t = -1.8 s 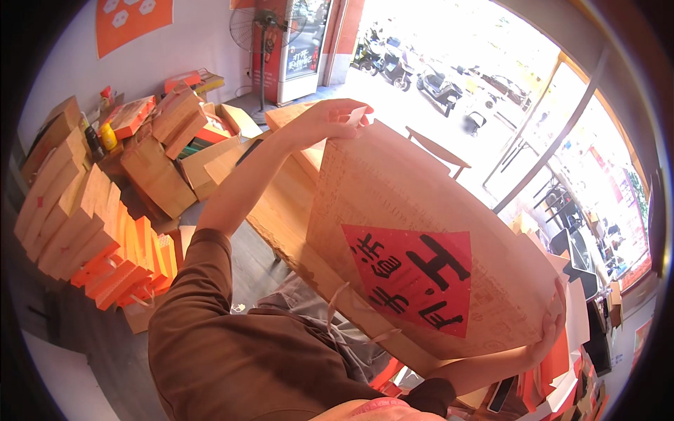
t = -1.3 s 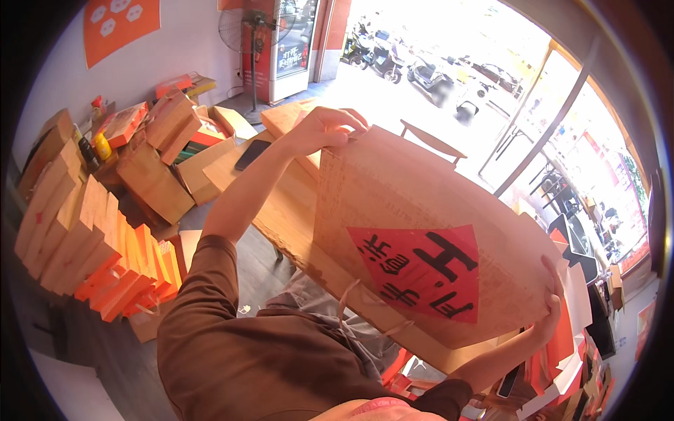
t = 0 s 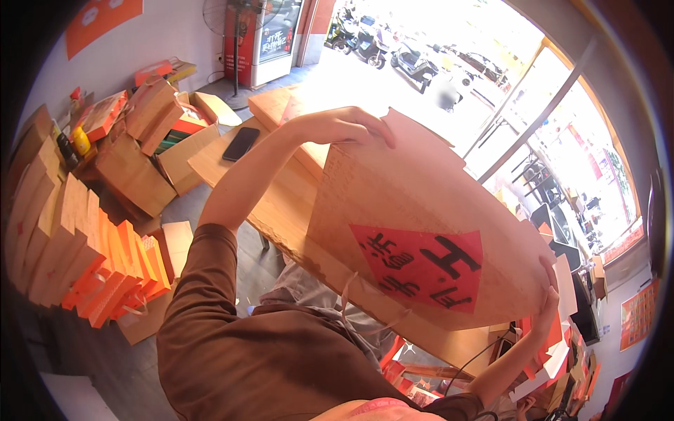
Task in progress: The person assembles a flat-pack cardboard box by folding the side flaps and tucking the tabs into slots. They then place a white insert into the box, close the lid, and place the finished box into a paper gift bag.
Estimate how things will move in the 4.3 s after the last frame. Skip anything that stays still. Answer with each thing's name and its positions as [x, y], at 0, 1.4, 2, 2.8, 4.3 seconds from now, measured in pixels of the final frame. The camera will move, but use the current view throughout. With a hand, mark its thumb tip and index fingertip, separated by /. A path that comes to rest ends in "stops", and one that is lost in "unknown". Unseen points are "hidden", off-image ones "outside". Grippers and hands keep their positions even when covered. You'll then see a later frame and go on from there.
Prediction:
kraft paper gift bag with handles: [423, 237] [434, 245] [431, 250] [431, 251] [418, 243]
left hand: [362, 141]/[384, 149] [356, 142]/[358, 138] [355, 135]/[382, 97] [372, 160]/[395, 151] [377, 234]/[428, 191]
right hand: [551, 287]/[542, 260] [528, 287]/[528, 280] [535, 276]/[533, 265] [518, 282]/[524, 263] [472, 308]/[507, 257]

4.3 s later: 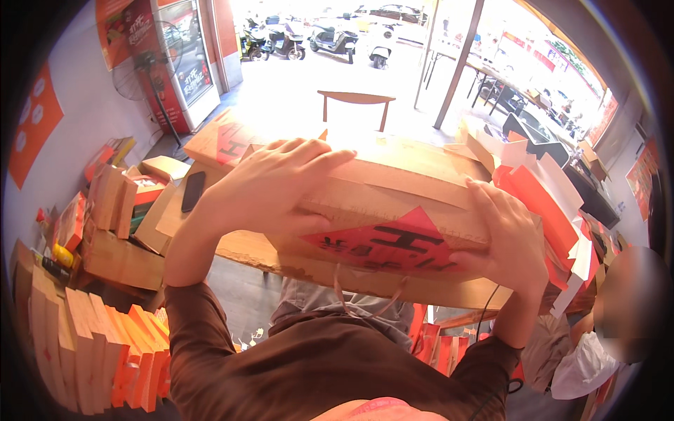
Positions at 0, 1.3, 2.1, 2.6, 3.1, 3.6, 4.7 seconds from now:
kraft paper gift bag with handles: [374, 210] [398, 205] [399, 204] [369, 183] [427, 211] [456, 183] [444, 189]
flat cardboard box with red diamond label: [234, 143] [234, 143] [234, 143] [234, 143] [234, 143] [234, 143] [315, 168]
left hand: [322, 222]/[351, 158] [300, 218]/[305, 214] [319, 239]/[311, 207] [305, 237]/[268, 202] [383, 275]/[355, 229] [377, 289]/[387, 259] [259, 162]/[238, 149]
right hand: [457, 251]/[470, 185] [471, 229]/[485, 218] [479, 230]/[490, 226] [457, 224]/[474, 212] [404, 269]/[450, 214] [425, 251]/[469, 221] [345, 224]/[348, 191]

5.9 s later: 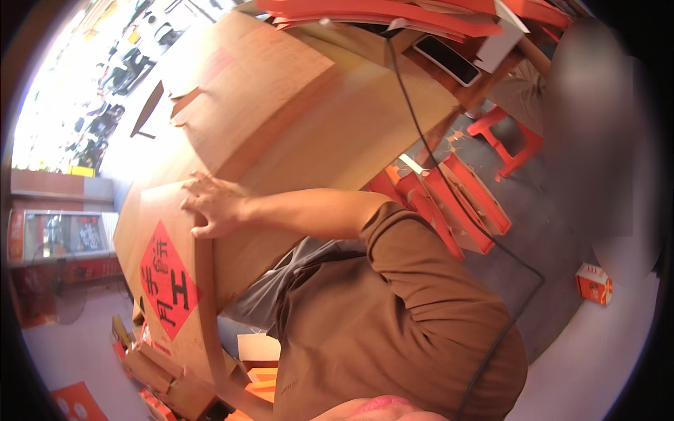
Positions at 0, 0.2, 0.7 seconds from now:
flat cardboard box with red diamond label: [174, 279] [170, 270] [200, 238]
left hand: [180, 354]/[183, 337] [194, 352]/[195, 332] [197, 334]/[199, 313]
right hand: [196, 230]/[186, 199] [202, 221]/[179, 207] [226, 156]/[199, 137]

